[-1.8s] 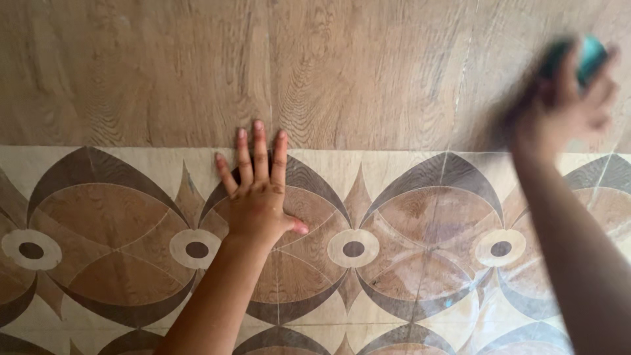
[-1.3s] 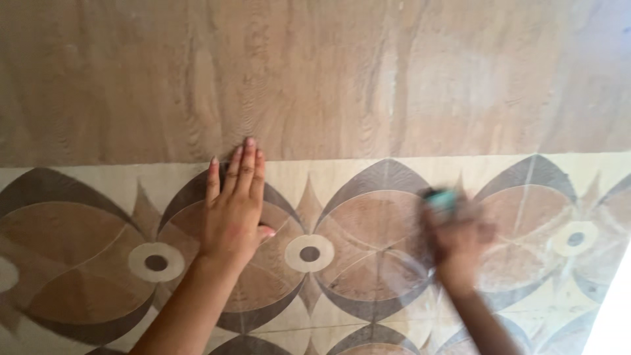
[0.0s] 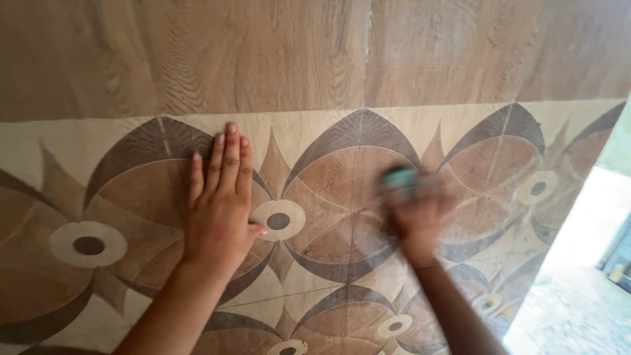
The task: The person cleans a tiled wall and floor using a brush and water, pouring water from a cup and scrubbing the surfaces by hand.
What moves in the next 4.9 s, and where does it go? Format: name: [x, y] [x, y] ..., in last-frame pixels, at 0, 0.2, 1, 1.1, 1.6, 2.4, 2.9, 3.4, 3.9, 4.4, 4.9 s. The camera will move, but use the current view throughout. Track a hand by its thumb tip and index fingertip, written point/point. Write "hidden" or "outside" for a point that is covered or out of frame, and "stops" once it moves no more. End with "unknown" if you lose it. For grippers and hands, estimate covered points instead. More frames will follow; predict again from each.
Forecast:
green scrub brush: [401, 182] [504, 176] [366, 216] [363, 212] [463, 212] [520, 86] [576, 53] [535, 173] [522, 193] [526, 98] [449, 74]
left hand: [261, 229]/[243, 136] [274, 233]/[247, 137] [316, 232]/[335, 181] [360, 218]/[366, 165] [372, 224]/[371, 132] [422, 217]/[430, 125] [415, 223]/[421, 132] [420, 215]/[427, 127] [391, 199]/[388, 101] [365, 159]/[339, 51] [374, 161]/[338, 51]
right hand: [390, 208]/[386, 185] [482, 183]/[501, 161] [372, 229]/[374, 215] [377, 232]/[369, 216] [452, 223]/[469, 203] [488, 124]/[494, 100] [545, 102]/[561, 81] [520, 190]/[523, 171] [501, 208]/[510, 188] [501, 117]/[515, 90] [453, 98]/[449, 67]

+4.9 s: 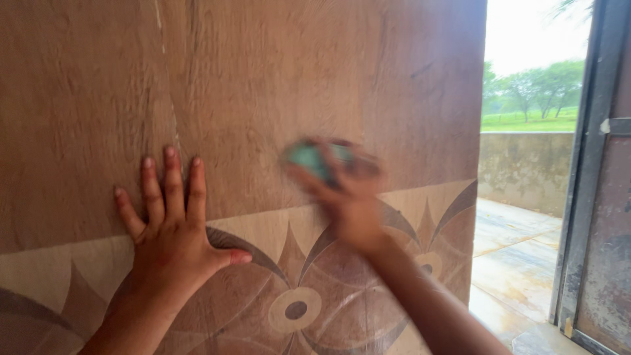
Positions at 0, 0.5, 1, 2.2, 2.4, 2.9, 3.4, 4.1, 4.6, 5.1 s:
green scrub brush: [320, 161] [325, 68] [417, 89] [412, 38] [253, 44] [344, 119] [396, 256] [433, 222] outside outside
left hand: [256, 257]/[195, 157] [254, 245]/[201, 149] [203, 233]/[147, 129] [234, 235]/[178, 122] [233, 235]/[174, 132] [153, 296]/[124, 198] [291, 310]/[299, 260] [315, 305]/[313, 263] outside outside
right hand: [332, 180]/[315, 155] [324, 109]/[316, 70] [421, 108]/[422, 78] [379, 52]/[390, 15] [246, 87]/[215, 37] [328, 154]/[317, 119] [383, 268]/[385, 240] [418, 240]/[419, 218] outside outside

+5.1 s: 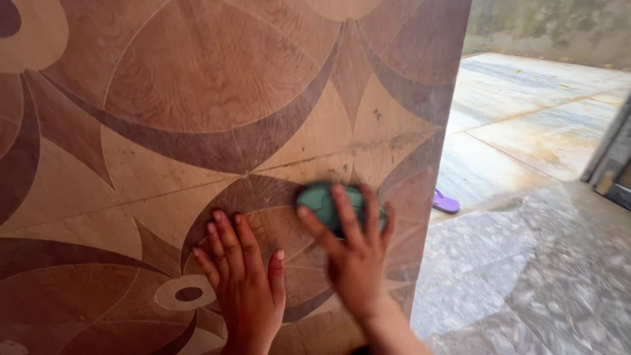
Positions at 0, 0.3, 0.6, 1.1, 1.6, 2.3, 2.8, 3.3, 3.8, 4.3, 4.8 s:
green scrub brush: [338, 208] [423, 222] [294, 222] [367, 223] [307, 228] [316, 199] [411, 131] [414, 220] [411, 209] [319, 165] [329, 188]
left hand: [278, 250]/[237, 216] [264, 255]/[225, 214] [226, 278]/[194, 231] [161, 279]/[124, 239] [155, 269]/[92, 238] [242, 292]/[196, 255] [243, 297]/[205, 254] [240, 296]/[201, 252] [239, 297]/[199, 253] [236, 295]/[192, 251] [249, 290]/[207, 242]
right hand: [346, 226]/[326, 198] [409, 222]/[441, 193] [288, 249]/[283, 218] [350, 228]/[371, 198] [308, 253]/[289, 231] [319, 220]/[313, 190] [392, 155]/[419, 122] [397, 213]/[430, 197] [390, 209]/[420, 181] [325, 192]/[303, 163] [341, 216]/[318, 184]

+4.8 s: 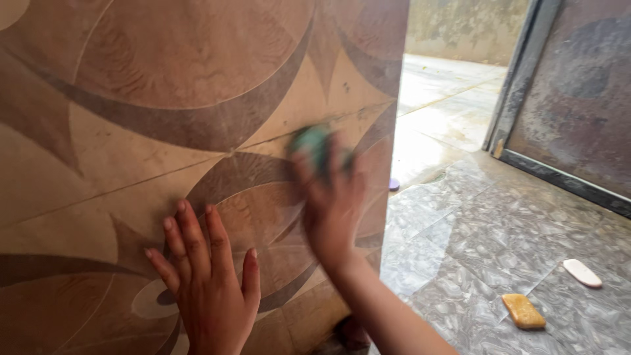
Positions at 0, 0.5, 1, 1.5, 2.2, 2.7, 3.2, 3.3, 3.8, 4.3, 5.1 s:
green scrub brush: [317, 150] [378, 167] [373, 137] [369, 15] [352, 72] outside outside outside outside outside [352, 43]
left hand: [254, 250]/[210, 208] [266, 250]/[227, 201] [345, 124]/[339, 48] [315, 133]/[308, 40] [311, 133]/[287, 18] [304, 121]/[276, 12] [273, 114]/[252, 6] [247, 85]/outside [124, 54]/outside outside [226, 207]/[173, 147]
right hand: [328, 176]/[310, 145] [364, 181]/[379, 149] [373, 155]/[368, 125] [371, 59]/[363, 20] [367, 92]/[366, 62] outside [359, 1]/outside outside outside outside [346, 79]/[337, 35]

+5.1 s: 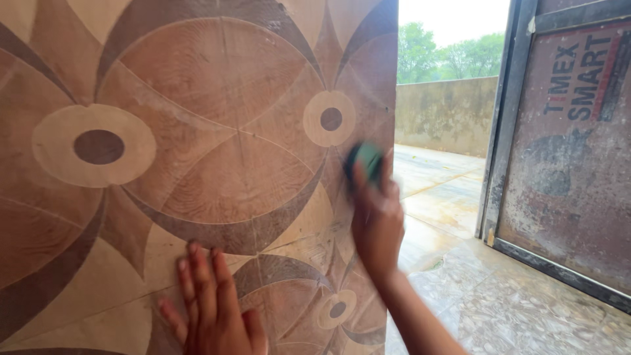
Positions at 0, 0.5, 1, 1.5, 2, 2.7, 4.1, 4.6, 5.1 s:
green scrub brush: [365, 168] [389, 165] [350, 208] [384, 281] [395, 321] outside outside outside outside
left hand: [251, 305]/[213, 251] [244, 330]/[217, 275] [251, 334]/[217, 284] outside/[235, 323] outside outside outside outside outside
right hand: [359, 193]/[353, 163] [378, 195]/[383, 162] [347, 244]/[339, 212] [361, 297]/[371, 269] [377, 334]/[393, 309] outside outside outside outside

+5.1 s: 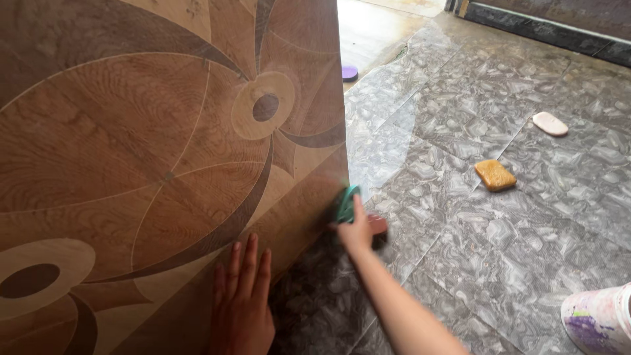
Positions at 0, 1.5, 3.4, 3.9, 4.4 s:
green scrub brush: [346, 205] [297, 214] [332, 202] [332, 170] [309, 185]
left hand: [261, 290]/[266, 243] [174, 294]/[120, 278] [162, 315]/[82, 303] [128, 342]/[55, 318] [64, 341]/outside
right hand: [333, 223]/[360, 191] [292, 220]/[312, 197] [322, 213]/[346, 188] [319, 184]/[340, 163] [305, 200]/[319, 180]

